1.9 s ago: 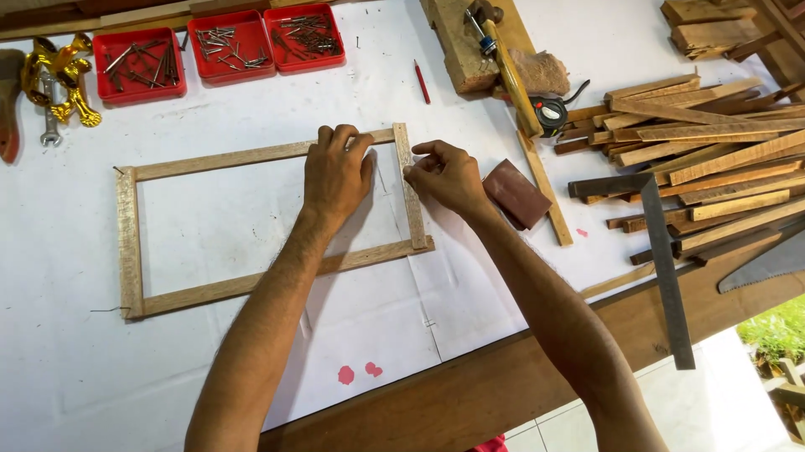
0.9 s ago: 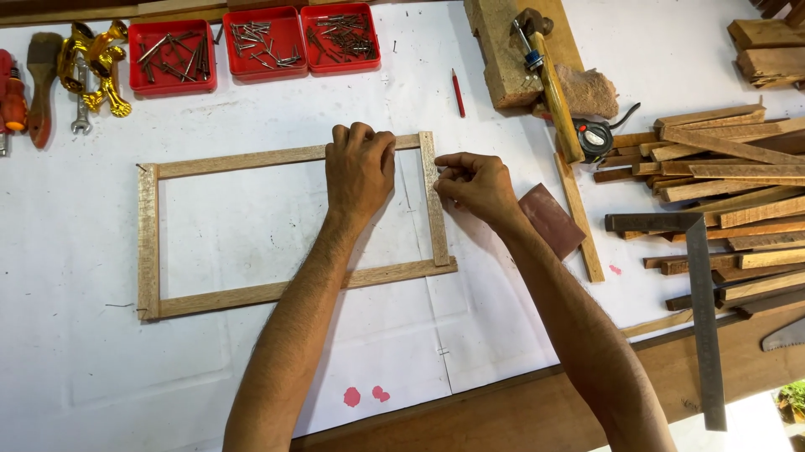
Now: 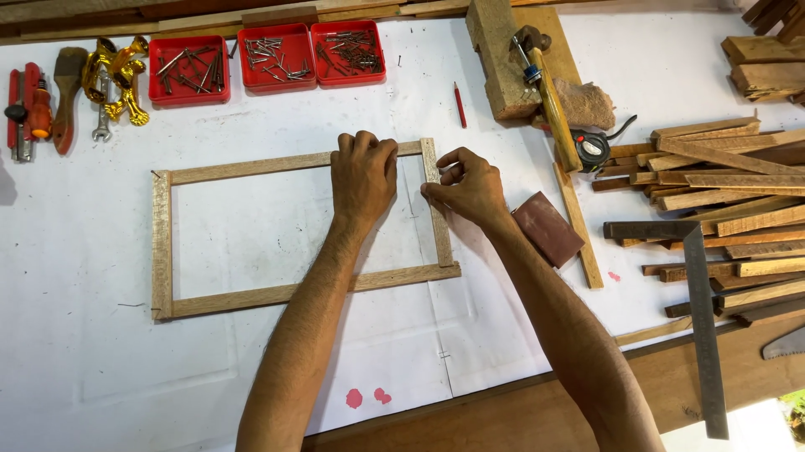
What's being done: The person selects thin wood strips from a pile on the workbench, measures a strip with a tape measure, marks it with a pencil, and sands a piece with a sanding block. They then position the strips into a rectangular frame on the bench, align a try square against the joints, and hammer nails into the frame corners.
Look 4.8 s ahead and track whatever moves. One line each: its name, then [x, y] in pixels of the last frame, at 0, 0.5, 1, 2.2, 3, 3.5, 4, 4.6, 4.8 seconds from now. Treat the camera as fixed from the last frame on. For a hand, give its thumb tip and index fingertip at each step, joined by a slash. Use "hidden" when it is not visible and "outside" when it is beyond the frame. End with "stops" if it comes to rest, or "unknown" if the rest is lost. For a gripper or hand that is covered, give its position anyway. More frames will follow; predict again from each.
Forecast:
steel try square with black handle: [699, 279] [699, 279] [699, 279] [725, 243] [453, 152] [263, 58] [322, 120] [373, 190] [362, 192]
short thin wood strip: [436, 203] [439, 210] [439, 223] stops
left hand: [395, 157]/[392, 150] [396, 162]/[393, 156] [447, 169]/[443, 154] [676, 243]/[654, 218] [363, 144]/[332, 104] [212, 136]/[143, 103] [376, 234]/[382, 230] [351, 209]/[348, 183] [344, 211]/[339, 187]
right hand: [425, 190]/[443, 170] [428, 195]/[447, 175] [505, 222]/[521, 191] [728, 285]/[735, 284] [471, 210]/[463, 194] [401, 167]/[428, 136] [390, 176]/[385, 154] [417, 224]/[431, 200] [401, 224]/[423, 200]

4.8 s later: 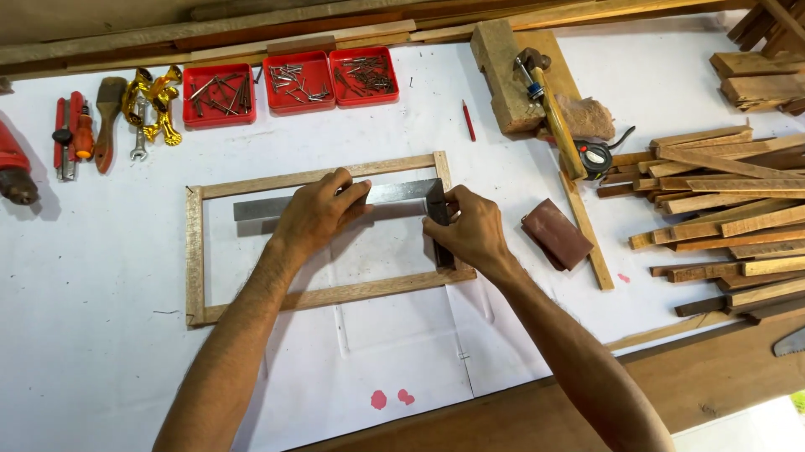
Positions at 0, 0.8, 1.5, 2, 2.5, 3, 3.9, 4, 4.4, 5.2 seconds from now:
steel try square with black handle: [387, 193] [384, 181] [381, 180] [381, 180] [380, 178] stops
left hand: [371, 210]/[367, 188] [371, 196]/[363, 182] [368, 196]/[360, 180] [366, 196]/[357, 180] [368, 192]/[360, 172] [368, 189]/[369, 167] stops
right hand: [426, 222]/[445, 199] [441, 195]/[450, 169] [441, 185]/[449, 160] [445, 186]/[446, 165] [447, 185]/[446, 167] [446, 184]/[444, 167] stops

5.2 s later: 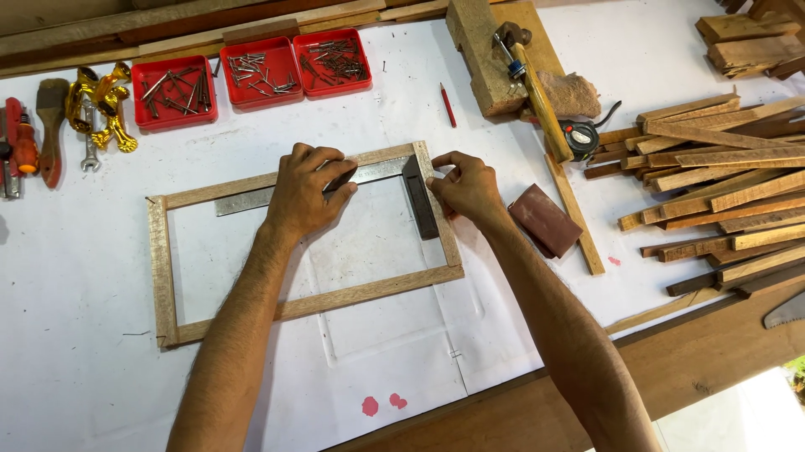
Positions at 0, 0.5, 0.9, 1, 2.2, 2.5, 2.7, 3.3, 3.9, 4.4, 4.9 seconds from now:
small metal nail: hidden hidden hidden hidden hidden hidden hidden hidden [366, 61] [360, 24] [375, 71]
left hand: [358, 190]/[353, 168] [371, 198]/[357, 172] [404, 170]/[397, 156] [400, 159]/[392, 147] [315, 84]/[311, 79] [317, 99]/[323, 97] [316, 107]/[320, 109] [319, 105]/[324, 97] [341, 69]/[339, 63] [351, 55]/[339, 17] [386, 106]/[366, 61]
right hand: [432, 181]/[437, 166] [452, 190]/[463, 171] [516, 205]/[519, 177] [521, 201]/[522, 173] [365, 81]/[365, 77] [370, 89]/[362, 87] [369, 97]/[358, 89] [365, 98]/[361, 92] [371, 58]/[370, 66] [366, 29]/[366, 31] [393, 70]/[388, 63]

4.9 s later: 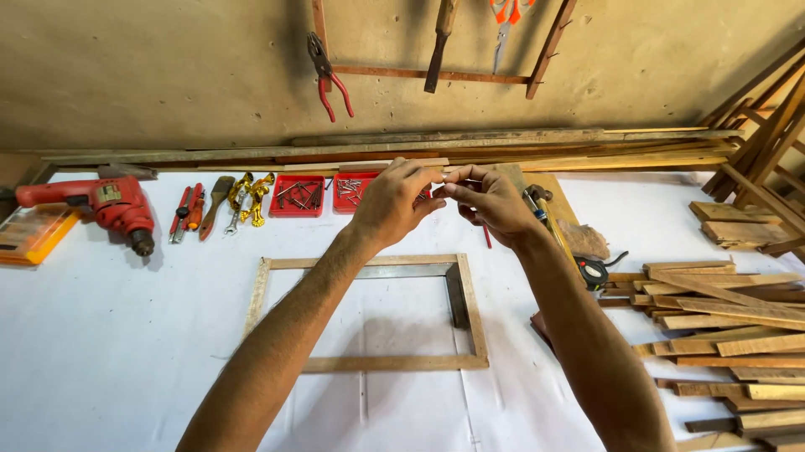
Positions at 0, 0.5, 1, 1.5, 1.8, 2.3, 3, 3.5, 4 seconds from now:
claw hammer with wooden handle: [555, 232] [555, 232] [555, 232] [549, 226] [538, 222] [584, 223] [587, 247] [605, 243] [531, 246]
blue router bit with metal shank: [540, 213] [540, 213] [540, 213] [540, 213] [540, 213] [586, 202] [567, 241] [557, 270] [552, 266]
small metal nail: [441, 185] [465, 255] [529, 241] [545, 223] [535, 219] hidden hidden hidden hidden
left hand: [445, 203]/[438, 179] [470, 264]/[457, 255] [529, 242]/[531, 241] [537, 227]/[545, 224] [529, 223]/[537, 220] [543, 214]/[544, 202] [585, 241]/[588, 241] [562, 250]/[563, 247] [494, 190]/[498, 186]
right hand: [452, 185]/[449, 182] [469, 252]/[467, 255] [595, 242]/[587, 243] [557, 257]/[572, 248] [546, 253]/[556, 230] [580, 251]/[593, 240] [585, 285]/[606, 268] [601, 284]/[611, 274] [542, 276]/[531, 276]

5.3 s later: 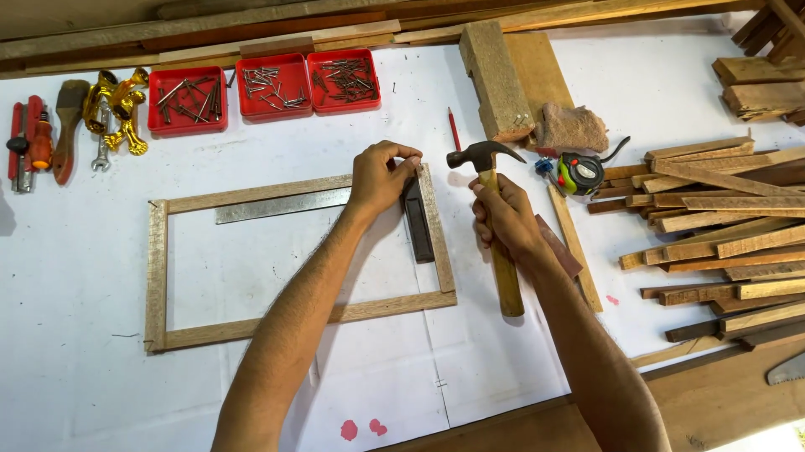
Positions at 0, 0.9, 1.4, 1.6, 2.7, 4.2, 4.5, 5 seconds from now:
claw hammer with wooden handle: [496, 220] [492, 221] [478, 190] [473, 201] [495, 176] [531, 206] [528, 209] [535, 218]
left hand: [418, 161]/[420, 159] [424, 168]/[419, 167] [424, 168]/[421, 171] [425, 169]/[420, 170] [427, 168]/[423, 170] [420, 171]/[423, 165] [403, 168]/[415, 160] [375, 177]/[380, 174]
right hand: [478, 188]/[472, 191] [473, 187]/[467, 191] [450, 169]/[458, 165] [446, 180]/[453, 172] [466, 156]/[470, 157] [502, 195]/[514, 182] [504, 201]/[517, 185] [466, 209]/[473, 199]

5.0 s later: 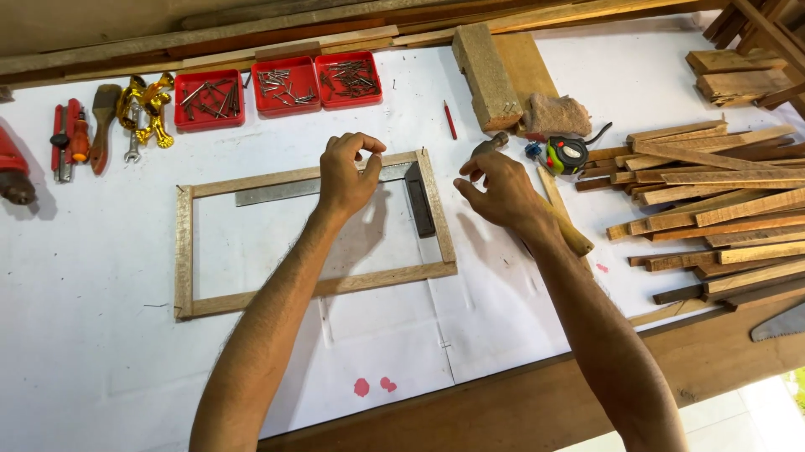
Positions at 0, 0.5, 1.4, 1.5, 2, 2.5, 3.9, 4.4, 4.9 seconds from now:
black and green tape measure: [566, 154] [566, 153] [565, 150] [577, 150] [636, 167] [490, 229] [342, 152] [375, 161] [337, 152]
left hand: [375, 155]/[379, 151] [408, 167]/[386, 169] [541, 152]/[536, 134] [554, 146]/[547, 126] [674, 184]/[621, 128] [469, 223]/[447, 213] [202, 177]/[197, 177] [208, 184]/[203, 180] [282, 155]/[272, 154]
right hand: [459, 181]/[465, 172] [519, 164]/[525, 154] [555, 162]/[579, 139] [565, 164]/[596, 140] [616, 225]/[719, 140] [463, 271]/[469, 217] [318, 165]/[324, 154] [358, 170]/[364, 156] [310, 175]/[317, 139]

